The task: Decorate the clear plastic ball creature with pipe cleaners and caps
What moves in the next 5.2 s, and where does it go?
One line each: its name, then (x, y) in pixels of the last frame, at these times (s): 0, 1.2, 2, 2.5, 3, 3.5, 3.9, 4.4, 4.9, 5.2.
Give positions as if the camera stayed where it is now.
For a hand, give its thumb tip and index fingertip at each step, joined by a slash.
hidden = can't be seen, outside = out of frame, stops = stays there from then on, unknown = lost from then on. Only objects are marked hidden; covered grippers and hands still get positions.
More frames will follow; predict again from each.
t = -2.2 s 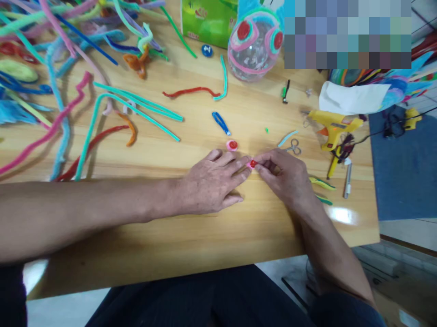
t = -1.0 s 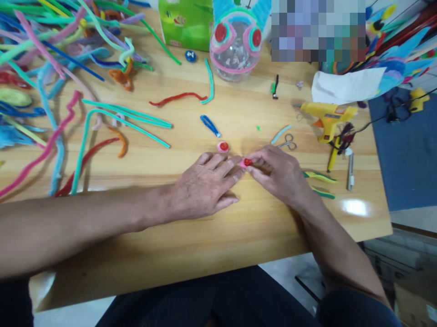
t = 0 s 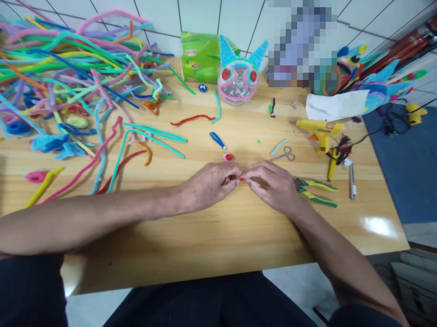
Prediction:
left hand: (235, 180)/(240, 184) (245, 173)/(237, 183) (256, 180)/(240, 187) (253, 171)/(240, 181) (243, 173)/(243, 185) (241, 175)/(245, 188) (248, 179)/(245, 184) (251, 176)/(246, 180) (251, 182)/(245, 179) (251, 183)/(244, 181)
right hand: (250, 178)/(242, 180) (249, 185)/(241, 191) (248, 186)/(241, 189) (249, 181)/(245, 182) (249, 177)/(249, 180) (247, 175)/(249, 179) (250, 175)/(250, 176) (249, 174)/(246, 170) stops

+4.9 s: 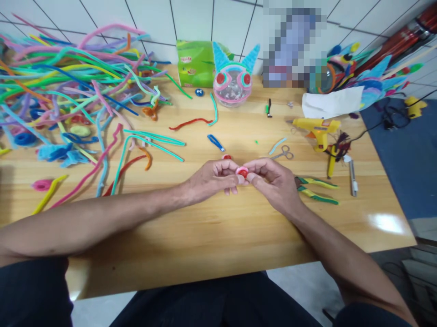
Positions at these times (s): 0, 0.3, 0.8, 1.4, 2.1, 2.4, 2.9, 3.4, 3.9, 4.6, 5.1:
red cap on pink pipe cleaner coil: (242, 173) (241, 173) (240, 175) (231, 183) (229, 183) (243, 177) (242, 176) stops
left hand: (249, 182)/(243, 179) (249, 183)/(242, 181) (248, 184)/(240, 184) (228, 188)/(235, 168) (226, 151)/(225, 154) (241, 177)/(236, 174) (246, 179)/(241, 180) (238, 176)/(237, 178) (223, 161)/(227, 160) (226, 162)/(224, 161) (221, 169)/(234, 173)
right hand: (246, 175)/(243, 171) (244, 174)/(241, 171) (244, 176)/(239, 176) (250, 171)/(247, 176) (231, 185)/(229, 186) (244, 181)/(243, 179) (245, 179)/(240, 179) (245, 177)/(245, 177) (242, 175)/(241, 176) (242, 174)/(241, 172) (264, 173)/(252, 177)

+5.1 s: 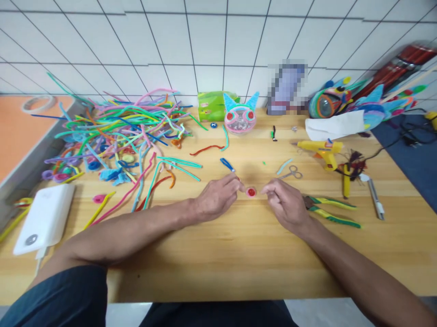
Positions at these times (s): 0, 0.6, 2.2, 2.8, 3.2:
left hand: (232, 188)/(244, 191) (244, 194)/(252, 196) (246, 188)/(234, 197) (235, 139)/(231, 117) unknown
right hand: (272, 191)/(260, 195) (269, 188)/(257, 186) outside (259, 121)/(260, 118) (259, 118)/(254, 121)

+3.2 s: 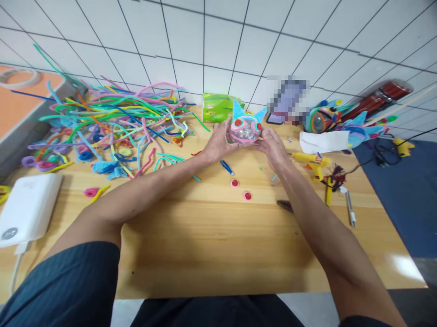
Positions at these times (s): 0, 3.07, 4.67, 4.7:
bent teal pipe cleaner: (160, 159) (160, 159) (157, 153) (155, 152)
right hand: (262, 128)/(256, 129) outside (283, 162)/(278, 159) (283, 163)/(277, 160)

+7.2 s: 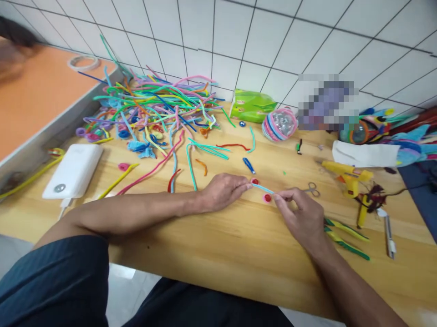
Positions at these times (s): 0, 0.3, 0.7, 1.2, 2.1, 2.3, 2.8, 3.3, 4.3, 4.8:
short light blue pipe cleaner: (263, 188) (266, 187) (264, 196) (265, 197) (268, 197) (276, 189) (278, 184) (283, 188) stops
dark blue and light blue pipe cleaner bunch: hidden hidden hidden hidden hidden hidden hidden (203, 124) (192, 105) (192, 102)
pale green pipe cleaner: hidden hidden hidden (210, 121) (210, 121) (210, 121) (210, 121) (211, 118) (202, 97) (194, 95)
left hand: (250, 185)/(241, 196) (250, 186)/(241, 196) (254, 197)/(248, 200) (256, 195)/(250, 194) (257, 196)/(257, 196) (257, 193)/(259, 192) (207, 105)/(205, 118) (194, 124)/(198, 125) (193, 100)/(193, 99) (185, 91)/(180, 89)
right hand: (276, 193)/(275, 200) (274, 194)/(276, 196) (268, 198)/(265, 198) (266, 202)/(267, 204) (269, 202)/(267, 200) (279, 192)/(278, 193) (283, 186)/(283, 181) (280, 189)/(277, 184) (230, 138)/(228, 138) (195, 108)/(198, 113)

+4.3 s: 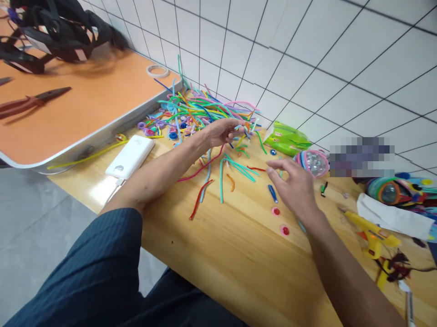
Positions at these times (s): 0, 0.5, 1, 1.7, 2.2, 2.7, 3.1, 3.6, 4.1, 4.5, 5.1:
dark blue and light blue pipe cleaner bunch: (240, 129) (239, 126) (247, 137) (249, 150) (253, 156) (268, 176) (275, 213) (293, 240) (284, 233) (284, 232) (279, 228)
pale green pipe cleaner: (251, 125) (242, 120) (248, 124) (242, 124) (253, 137) (256, 176) stops
left hand: (242, 126)/(242, 125) (238, 118)/(236, 116) (244, 145)/(243, 147) (243, 137)/(247, 133) (239, 141)/(238, 145) (235, 131)/(232, 134) (280, 197)/(267, 201) (298, 222)/(282, 227) (298, 225)/(277, 224) (294, 224)/(276, 225) (292, 220)/(278, 220)
right hand: (268, 168)/(265, 166) (237, 129)/(238, 133) (250, 136)/(250, 126) (244, 137)/(246, 144) (246, 147)/(248, 151) (262, 161)/(266, 168) (275, 201)/(274, 206) (291, 222)/(289, 233) (285, 223)/(282, 234) (285, 224)/(284, 235) (284, 221)/(280, 231)

